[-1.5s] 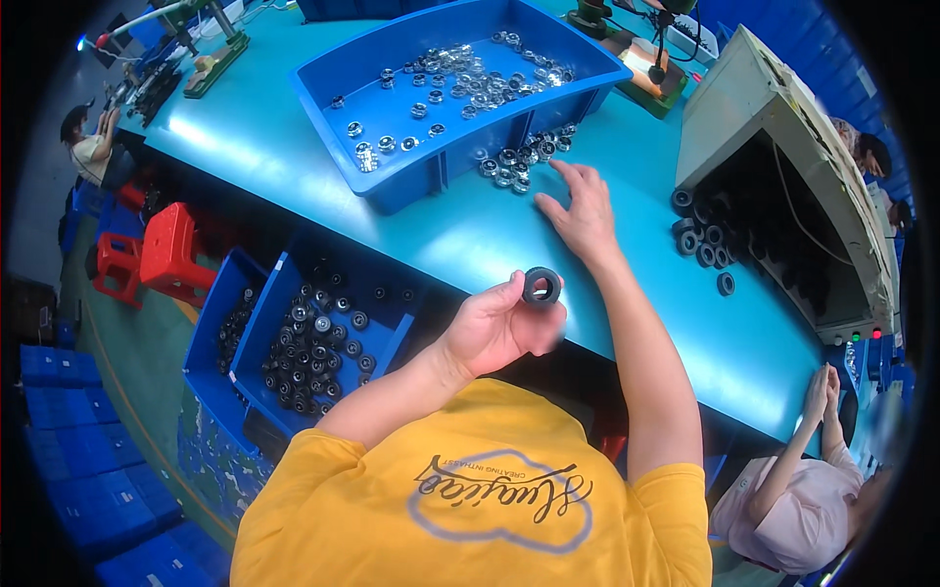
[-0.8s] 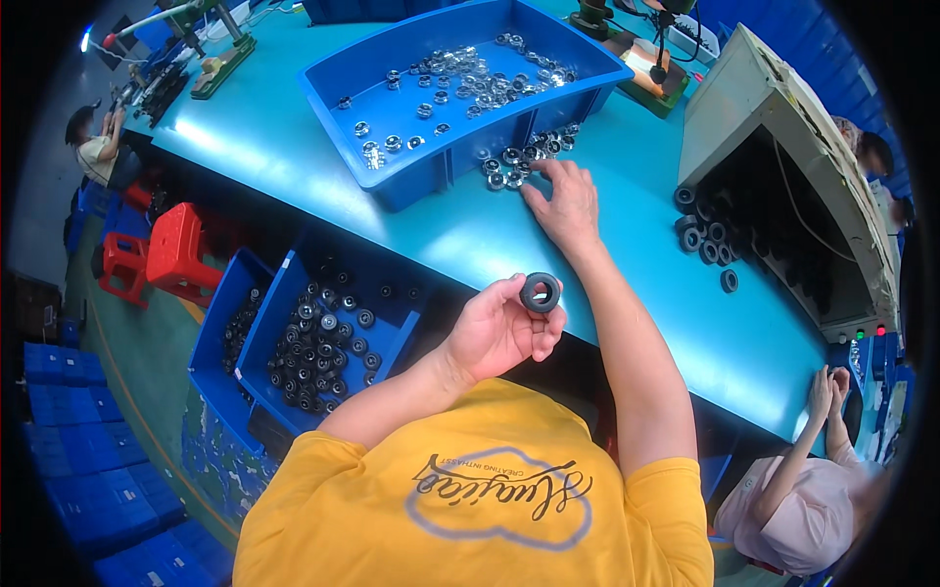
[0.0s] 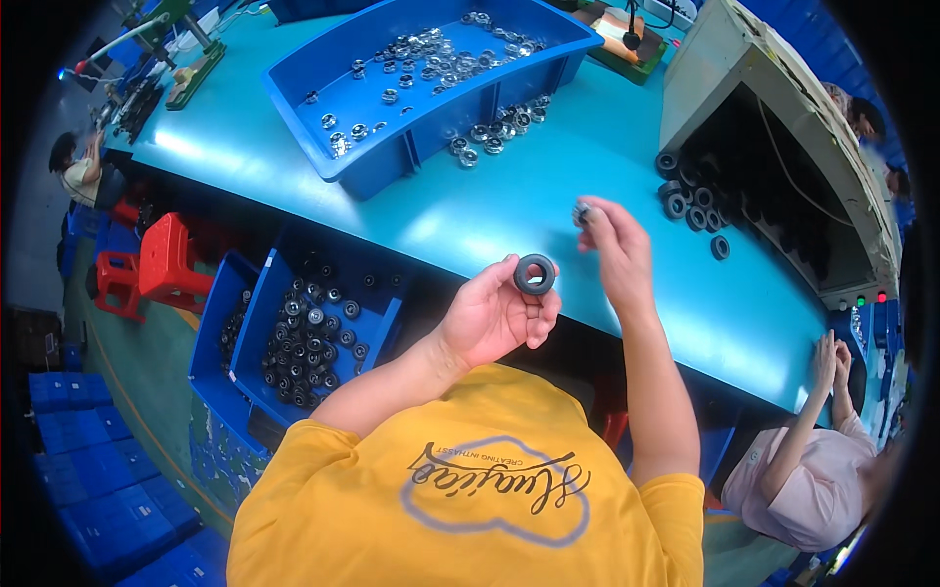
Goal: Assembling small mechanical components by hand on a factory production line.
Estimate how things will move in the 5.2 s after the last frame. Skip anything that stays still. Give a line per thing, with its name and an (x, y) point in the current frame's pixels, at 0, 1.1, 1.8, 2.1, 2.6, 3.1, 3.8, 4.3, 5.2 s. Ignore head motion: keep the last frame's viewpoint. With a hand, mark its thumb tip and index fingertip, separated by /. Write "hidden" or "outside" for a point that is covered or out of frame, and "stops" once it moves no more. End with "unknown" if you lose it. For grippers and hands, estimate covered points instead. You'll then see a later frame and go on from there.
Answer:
black rubber tire: (535, 274) (569, 297) (568, 297) (577, 298) (574, 303) (566, 303) (557, 308) (558, 310) (574, 318)
chrome wheel hub: (583, 214) (581, 310) (582, 308) (615, 316) (589, 313) (572, 307) (564, 308) (564, 310) (583, 318)
left hand: (506, 254)/(556, 273) (552, 282)/(584, 290) (569, 303)/(586, 285) (556, 287)/(587, 284) (577, 311)/(591, 293) (568, 312)/(576, 293) (566, 311)/(574, 295) (557, 306)/(570, 294) (567, 339)/(588, 294)
right hand: (589, 214)/(578, 207) (583, 313)/(589, 304) (569, 322)/(582, 294) (581, 324)/(607, 304) (573, 325)/(595, 302) (569, 328)/(578, 295) (566, 330)/(570, 303) (568, 328)/(572, 305) (570, 324)/(576, 310)

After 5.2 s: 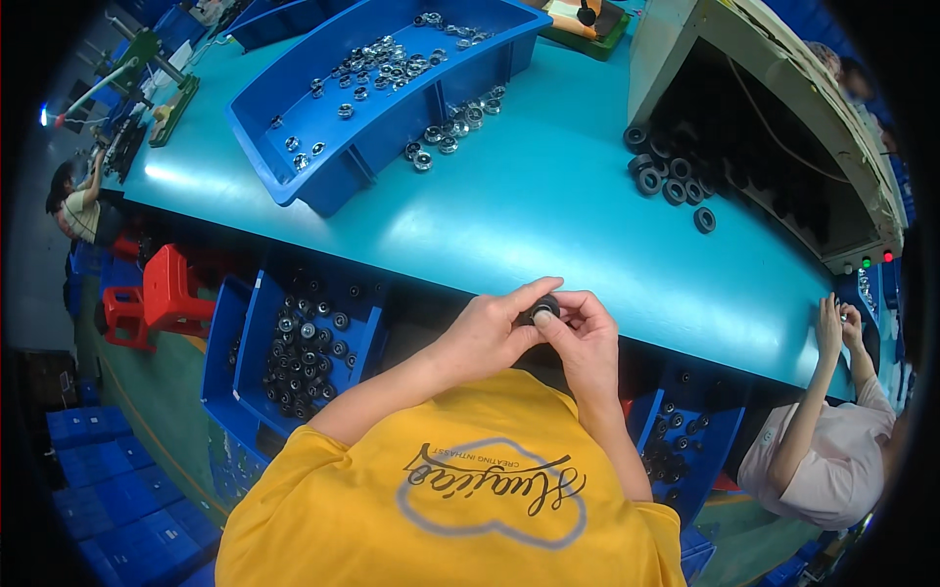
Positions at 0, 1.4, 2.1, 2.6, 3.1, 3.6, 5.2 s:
black rubber tire: (543, 310) (529, 313) (541, 319) (307, 338) hidden hidden hidden
black rubber tire: (705, 220) (705, 220) (705, 220) (705, 220) (628, 253) (538, 306) (429, 292)
left hand: (538, 333)/(555, 283) (537, 337)/(545, 299) (536, 351)/(541, 302) (313, 353)/(309, 322) (505, 327)/(520, 297) (517, 298)/(546, 282) (452, 312)/(435, 270)
right hand: (540, 316)/(546, 301) (546, 313)/(542, 306) (561, 299)/(549, 307) (692, 249)/(702, 241) (618, 275)/(640, 237) (526, 332)/(549, 290) (433, 172)/(434, 152)

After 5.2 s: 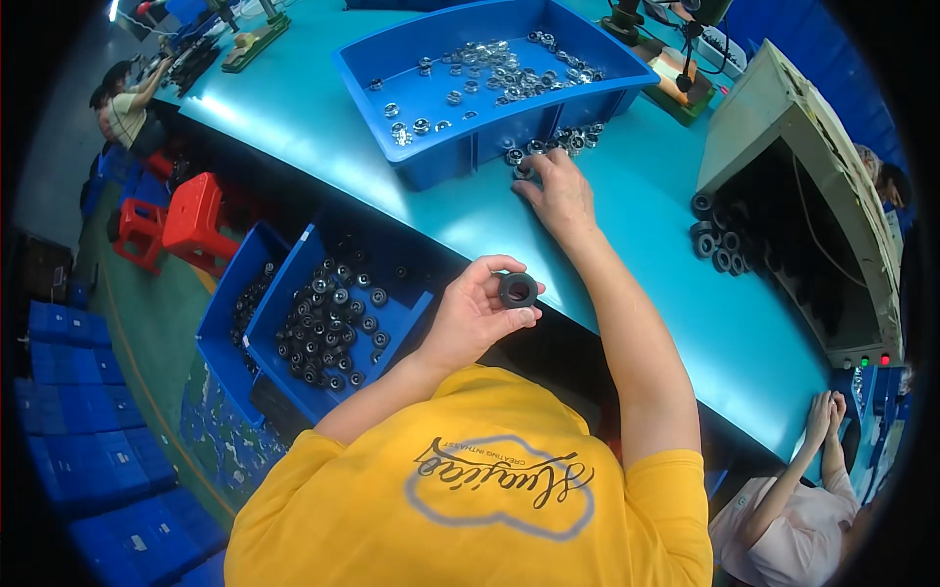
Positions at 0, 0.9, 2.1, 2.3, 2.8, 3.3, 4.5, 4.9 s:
black rubber tire: (517, 291) (581, 313) (593, 318) (594, 317) (588, 322) (596, 320) (625, 336) (629, 338)
chrome wheel hub: (523, 172) (595, 323) (595, 320) (593, 320) (589, 323) (597, 321) (629, 337) (633, 339)
left hand: (528, 315)/(520, 272) (578, 342)/(590, 298) (597, 332)/(609, 309) (594, 327)/(605, 307) (590, 329)/(600, 313) (591, 333)/(605, 308) (622, 356)/(638, 325) (622, 359)/(638, 327)
right hand: (525, 183)/(531, 165) (594, 333)/(596, 314) (592, 343)/(611, 322) (602, 344)/(617, 320) (592, 341)/(597, 320) (600, 337)/(607, 315) (640, 339)/(628, 331) (643, 339)/(633, 331)

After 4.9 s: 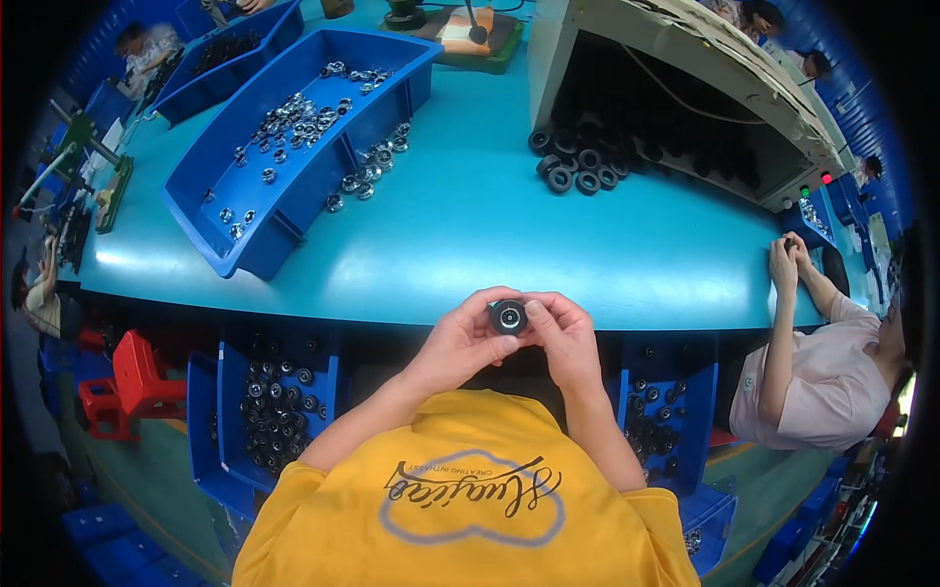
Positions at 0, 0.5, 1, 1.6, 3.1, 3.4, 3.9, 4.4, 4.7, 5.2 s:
black rubber tire: (587, 182) (587, 182) (587, 182) (587, 182) (519, 331) (509, 331) (502, 327) (502, 332) (488, 325) (408, 303)
left hand: (512, 338)/(516, 299) (509, 337)/(522, 297) (523, 337)/(515, 295) (511, 335)/(510, 289) (492, 324)/(524, 308) (482, 328)/(513, 306) (504, 351)/(497, 304) (504, 361)/(501, 311) (490, 351)/(483, 305) (402, 324)/(386, 289)
right hand: (529, 307)/(518, 303) (523, 316)/(520, 307) (538, 310)/(524, 303) (526, 309)/(518, 302) (521, 353)/(524, 338) (510, 357)/(527, 327) (518, 347)/(519, 318) (512, 342)/(508, 319) (498, 333)/(491, 311) (377, 206)/(376, 183)

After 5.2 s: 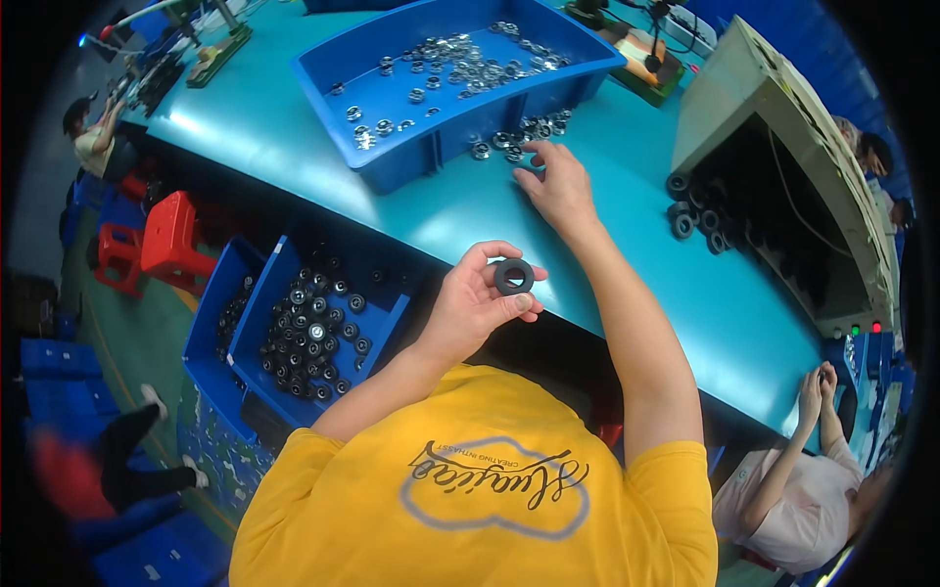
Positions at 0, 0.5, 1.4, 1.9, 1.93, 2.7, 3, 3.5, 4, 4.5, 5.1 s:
black rubber tire: (513, 277) (529, 285) (569, 316) (562, 316) (562, 317) (588, 319) (595, 324) (594, 325) (590, 329) hidden hidden
chrome wheel hub: (514, 153) (566, 216) (577, 322) (565, 317) (565, 318) (592, 322) (603, 328) (601, 325) (595, 329) hidden hidden
black rubber tire: (681, 226) (681, 226) (681, 226) (681, 226) (681, 226) (681, 226) (681, 226) (681, 226) (681, 226) (685, 226) (573, 315)
left hand: (527, 296)/(519, 257) (538, 304)/(536, 265) (584, 342)/(590, 304) (575, 323)/(584, 304) (575, 323)/(584, 305) (591, 332)/(607, 304) (591, 343)/(608, 305) (595, 350)/(603, 309) (588, 361)/(593, 315) (330, 339)/(321, 313) (566, 297)/(590, 288)
right hand: (521, 174)/(528, 153) (574, 213)/(567, 204) (582, 333)/(587, 320) (588, 333)/(582, 313) (587, 334)/(582, 315) (597, 333)/(601, 317) (604, 331)/(609, 317) (622, 329)/(608, 319) (615, 330)/(603, 319) (675, 232)/(688, 214) (564, 335)/(589, 297)

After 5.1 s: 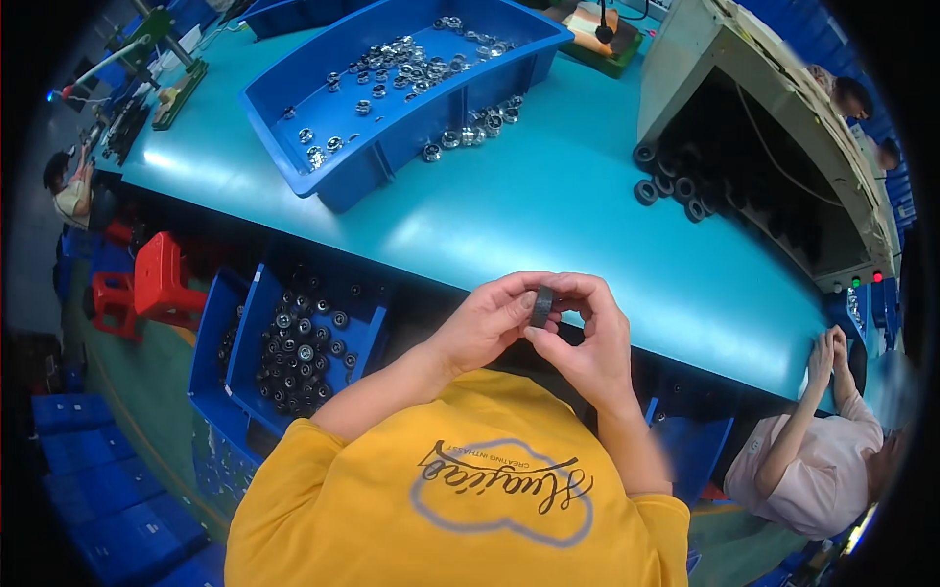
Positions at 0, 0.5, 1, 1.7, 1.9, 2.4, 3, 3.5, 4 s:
black rubber tire: (542, 307) (545, 310) (546, 307) (530, 306) (535, 310) (455, 292) (516, 289) (542, 299) (535, 304)
chrome wheel hub: (430, 151) (430, 151) (430, 151) (430, 151) (430, 151) (430, 151) (569, 248) (551, 313) (533, 310)
left hand: (528, 291)/(556, 277) (524, 295)/(565, 291) (524, 297)/(561, 290) (545, 336)/(541, 291) (544, 340)/(544, 294) (478, 317)/(466, 272) (514, 316)/(524, 261) (541, 320)/(553, 281) (540, 314)/(548, 292)
right hand: (532, 330)/(552, 287) (536, 335)/(560, 286) (537, 333)/(562, 285) (552, 324)/(552, 296) (552, 317)/(547, 297) (440, 173)/(441, 154) (569, 256)/(566, 245) (555, 321)/(554, 307) (561, 316)/(552, 304)

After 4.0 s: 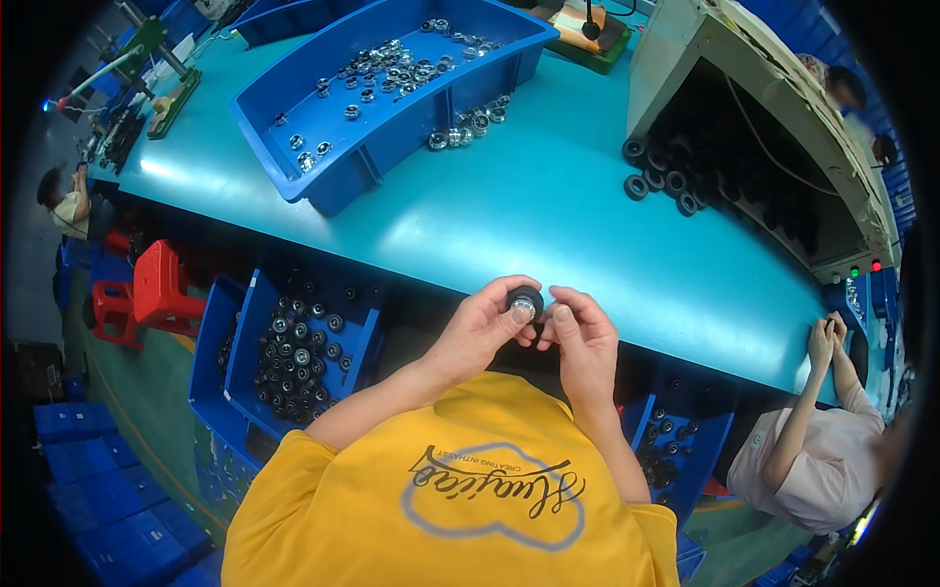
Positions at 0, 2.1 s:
left hand: (529, 312)/(537, 290) (537, 334)/(542, 294)

